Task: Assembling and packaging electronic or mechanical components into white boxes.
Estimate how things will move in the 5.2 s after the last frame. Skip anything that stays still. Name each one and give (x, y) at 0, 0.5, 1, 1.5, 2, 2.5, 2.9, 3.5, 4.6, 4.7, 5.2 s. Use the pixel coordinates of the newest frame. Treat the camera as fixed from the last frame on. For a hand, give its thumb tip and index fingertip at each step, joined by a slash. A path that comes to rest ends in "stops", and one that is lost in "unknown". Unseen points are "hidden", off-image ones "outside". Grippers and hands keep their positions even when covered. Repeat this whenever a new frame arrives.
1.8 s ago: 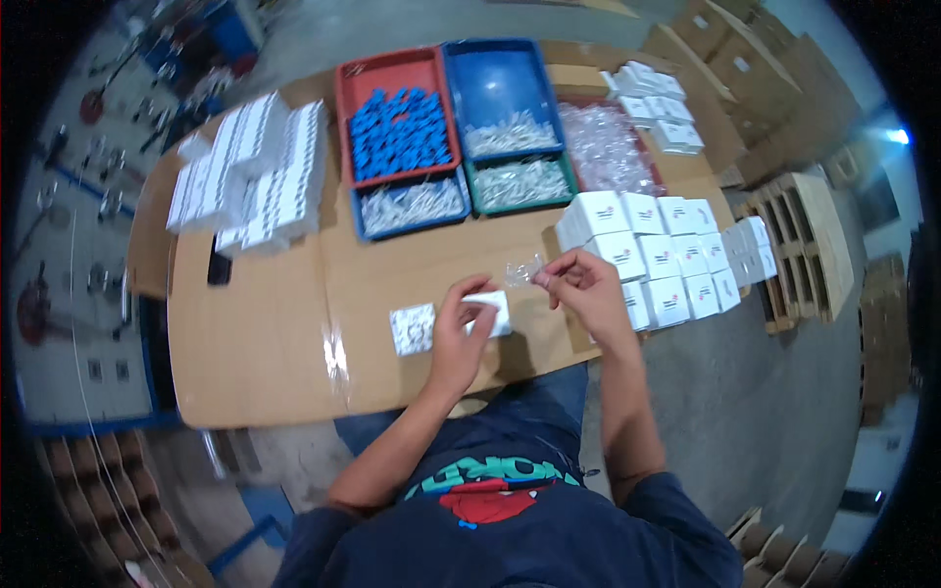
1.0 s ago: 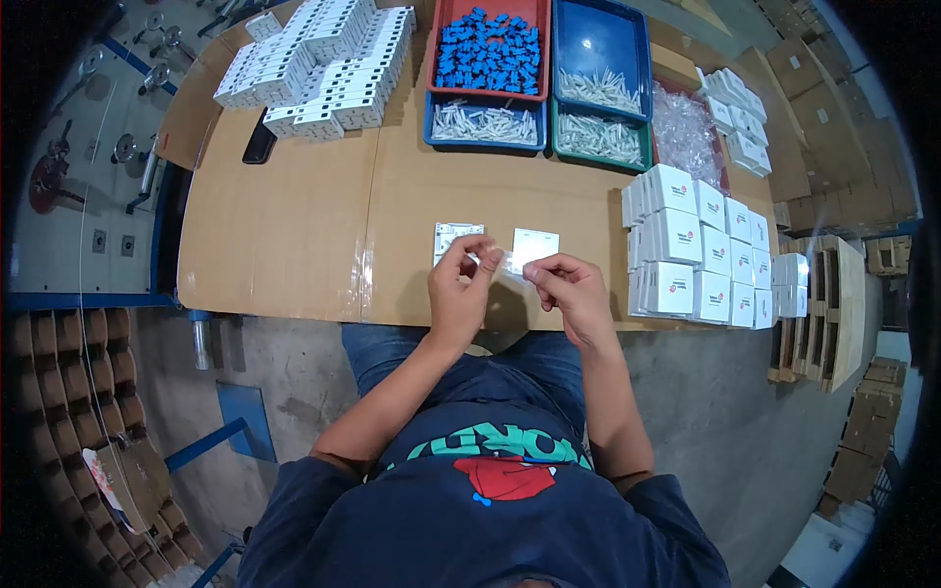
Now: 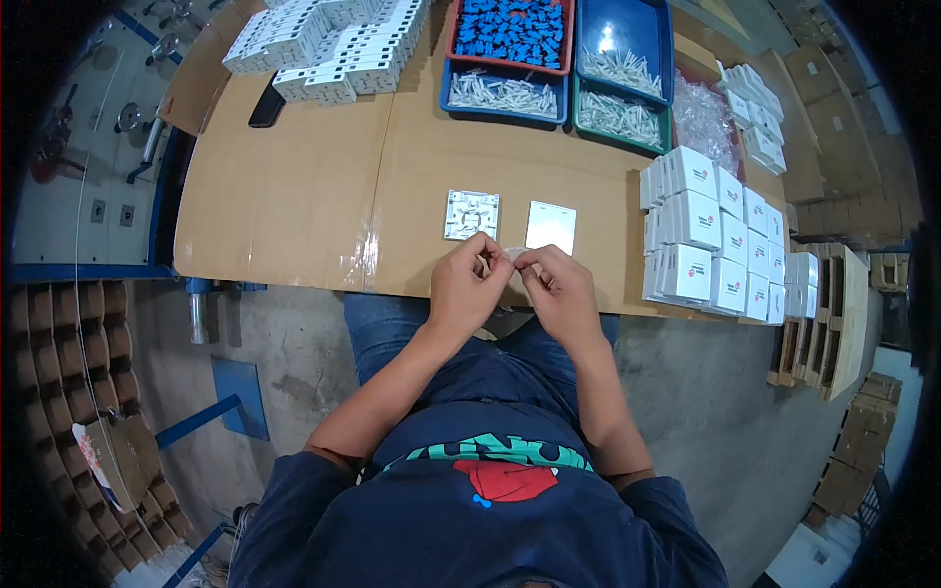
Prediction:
small clear plastic bag: (512, 257) (502, 268) (497, 283) (496, 286) (498, 279) (506, 274) (506, 279) (505, 276) (475, 253) stops
left hand: (504, 259)/(495, 260) (497, 249)/(506, 261) (488, 249)/(497, 285) (490, 244)/(499, 285) (498, 258)/(492, 271) (506, 288)/(507, 255) (507, 290)/(502, 266) (512, 285)/(507, 259) (482, 257)/(469, 242) stops
right hand: (527, 268)/(525, 257) (512, 285)/(514, 275) (509, 286)/(506, 278) (504, 295)/(504, 284) (510, 283)/(505, 272) (516, 277)/(510, 269) (527, 284)/(506, 269) (531, 274)/(513, 265) (621, 118)/(623, 115) (625, 116)/(628, 113) (597, 122)/(602, 120)

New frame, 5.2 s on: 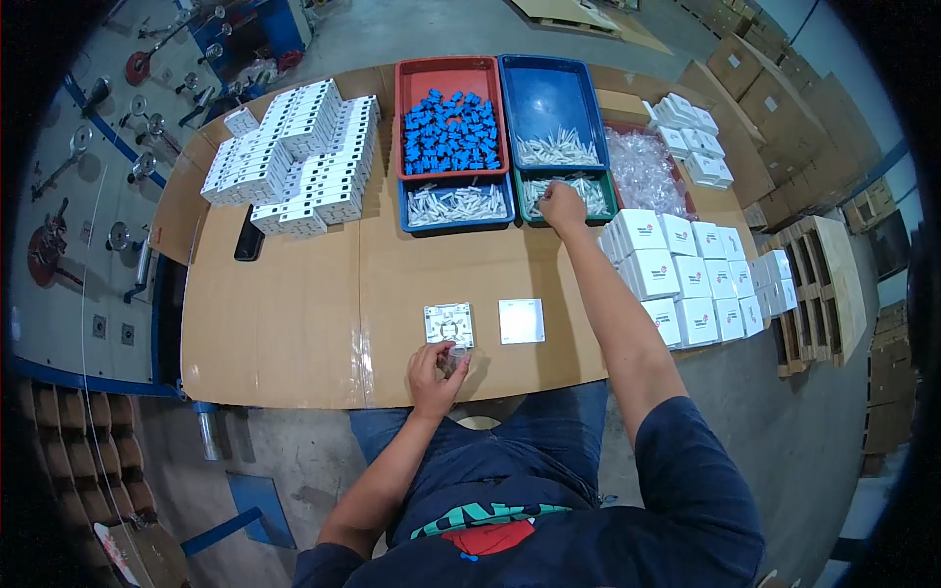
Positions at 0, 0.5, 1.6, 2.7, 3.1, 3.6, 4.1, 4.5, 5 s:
small white plastic pin: (540, 203) (486, 320) hidden hidden hidden hidden hidden hidden hidden
right hand: (544, 201)/(548, 198) (499, 313)/(497, 307) (488, 188)/(491, 187) (482, 332)/(483, 328) (462, 342)/(461, 340) (526, 229)/(526, 224) (560, 155)/(561, 150) (562, 147)/(566, 146) (564, 159)/(571, 160)

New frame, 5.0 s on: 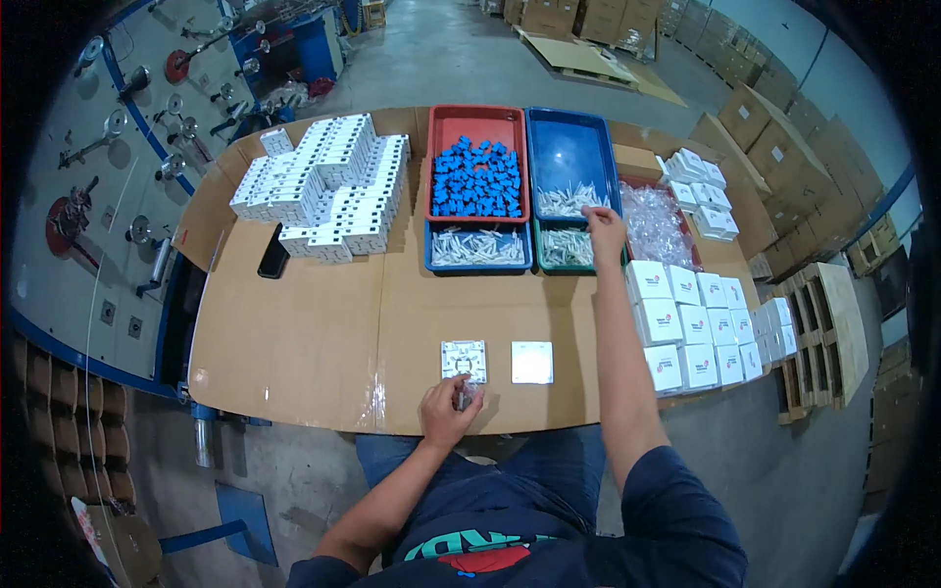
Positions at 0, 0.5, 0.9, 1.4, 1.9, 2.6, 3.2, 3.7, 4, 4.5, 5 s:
small clear plastic bag: (466, 394) (470, 381) (468, 381) (463, 382) (466, 387) (464, 392) (472, 384) (469, 383) (468, 383) (472, 384) (470, 375)
small white plastic pin: (585, 212) (496, 354) hidden hidden hidden hidden hidden hidden hidden hidden hidden
small white plastic pin: hidden hidden hidden hidden hidden (559, 253) (478, 370) hidden hidden hidden hidden
small white plastic pin: hidden hidden hidden hidden hidden hidden hidden hidden hidden (495, 229) (502, 353)
right hand: (585, 211)/(591, 212) (503, 347)/(508, 346) (478, 371)/(477, 373) (543, 276)/(539, 271) (563, 240)/(560, 235) (560, 257)/(563, 250) (484, 374)/(485, 369) (501, 314)/(500, 310) (493, 249)/(494, 245) (498, 233)/(501, 231) (516, 352)/(512, 346)

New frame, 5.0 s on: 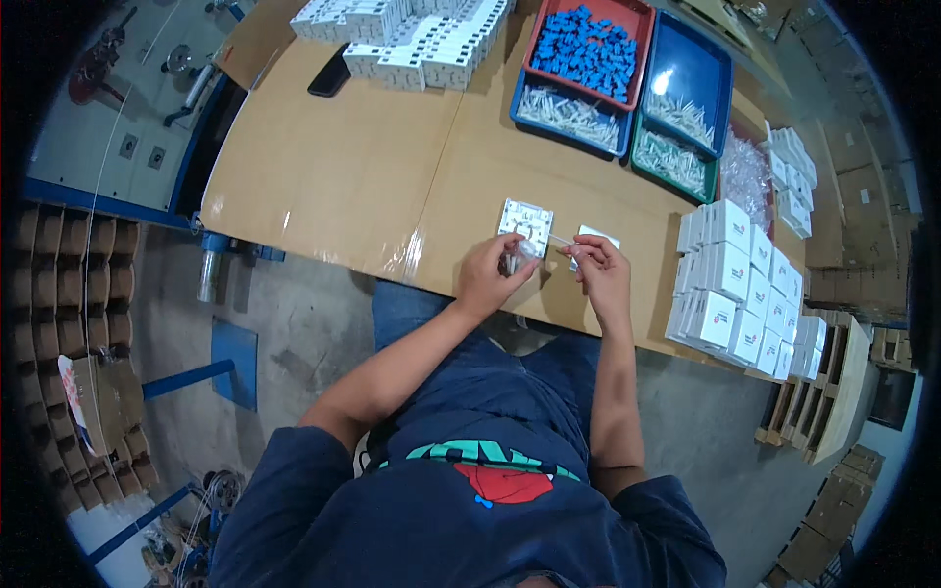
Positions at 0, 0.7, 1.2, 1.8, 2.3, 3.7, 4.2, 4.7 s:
small clear plastic bag: (520, 253) (518, 259) (544, 274) (567, 300) (558, 291) (598, 270) (583, 272) (580, 270)
left hand: (532, 264)/(518, 241) (528, 267)/(521, 244) (534, 287)/(534, 250) (552, 317)/(558, 283) (547, 314)/(548, 278) (575, 295)/(580, 264) (561, 291)/(562, 265) (557, 283)/(560, 260)
right hand: (578, 245)/(574, 237) (534, 260)/(535, 249) (555, 307)/(560, 286) (577, 322)/(579, 304) (560, 315)/(562, 302) (604, 295)/(602, 271) (588, 293)/(588, 275) (574, 291)/(582, 268)

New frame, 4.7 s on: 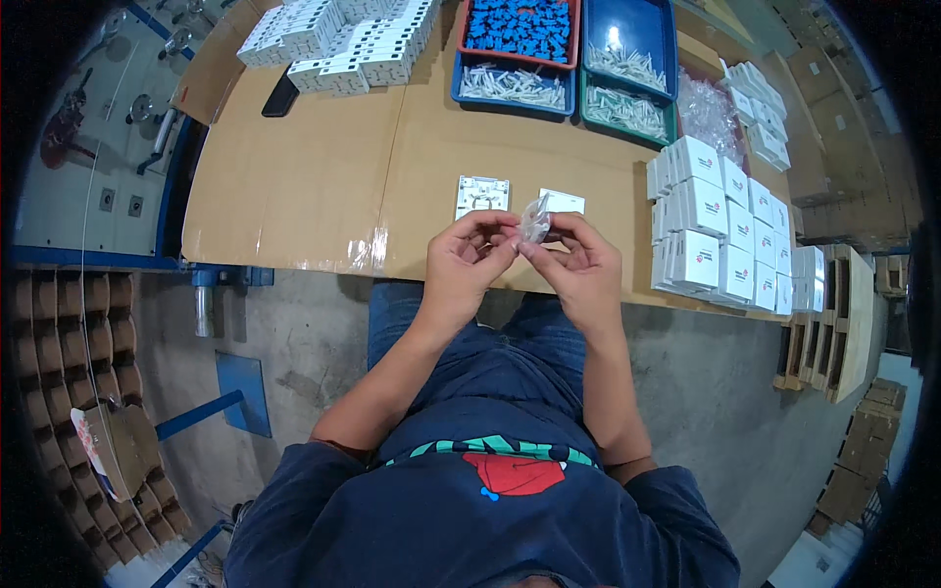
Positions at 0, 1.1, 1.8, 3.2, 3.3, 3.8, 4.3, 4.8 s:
small clear plastic bag: (534, 222) (534, 221) (526, 220) (520, 221) (513, 224) (507, 217) (518, 227) (528, 241)
left hand: (512, 239)/(513, 216) (514, 234)/(517, 224) (507, 231)/(511, 217) (507, 229)/(509, 216) (503, 229)/(505, 218) (495, 223)/(502, 214) (511, 237)/(512, 217) (513, 247)/(516, 233)
right hand: (532, 244)/(536, 219) (530, 246)/(534, 221) (533, 238)/(537, 222) (526, 239)/(528, 226) (523, 240)/(525, 228) (523, 239)/(523, 226) (543, 227)/(548, 207) (543, 248)/(537, 243)

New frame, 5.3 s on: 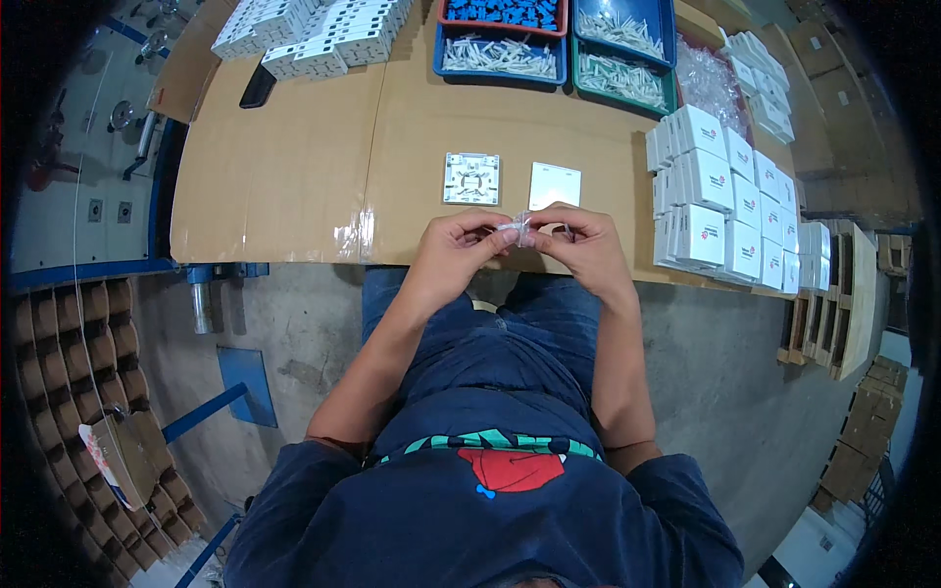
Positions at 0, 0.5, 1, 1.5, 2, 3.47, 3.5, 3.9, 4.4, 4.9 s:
small clear plastic bag: (520, 229) (518, 228) (521, 214) (522, 205) (520, 210) (530, 217) (530, 216) (526, 218) (526, 219) (514, 222)
left hand: (507, 236)/(513, 223) (505, 230)/(514, 220) (503, 222)/(513, 204) (508, 225)/(507, 209) (499, 218)/(501, 206) (507, 221)/(508, 215) (508, 223)/(510, 215) (512, 227)/(516, 214) (517, 230)/(522, 217) (507, 227)/(512, 220)
right hand: (529, 237)/(526, 223) (529, 236)/(529, 222) (541, 214)/(538, 203) (537, 206)/(536, 194) (540, 213)/(540, 200) (549, 223)/(549, 211) (550, 222)/(550, 210) (547, 221)/(547, 207) (540, 221)/(540, 208) (530, 225)/(532, 212)

